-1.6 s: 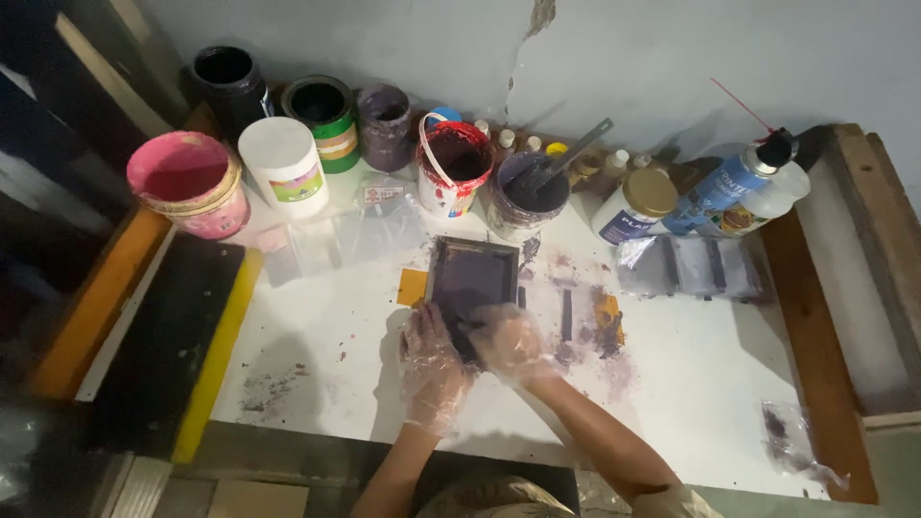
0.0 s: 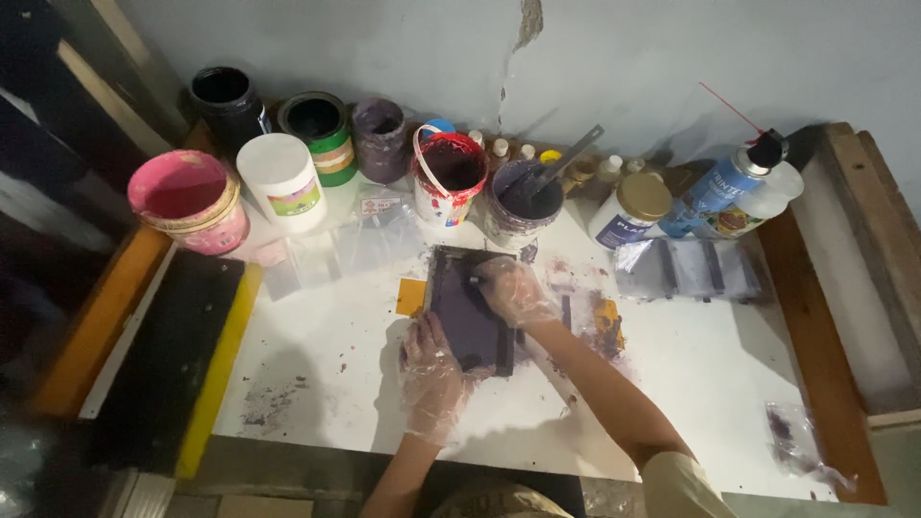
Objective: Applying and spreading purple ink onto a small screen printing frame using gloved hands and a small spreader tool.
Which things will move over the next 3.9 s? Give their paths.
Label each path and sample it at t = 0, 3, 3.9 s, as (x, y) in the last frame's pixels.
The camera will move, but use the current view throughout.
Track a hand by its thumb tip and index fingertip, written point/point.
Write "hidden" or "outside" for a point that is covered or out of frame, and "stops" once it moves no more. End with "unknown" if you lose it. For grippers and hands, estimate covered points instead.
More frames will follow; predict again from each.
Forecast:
small ink spreader: (476, 282) (481, 340) (484, 307)
right hand: (484, 280)/(476, 271) (485, 337)/(475, 338) (473, 309)/(469, 308)

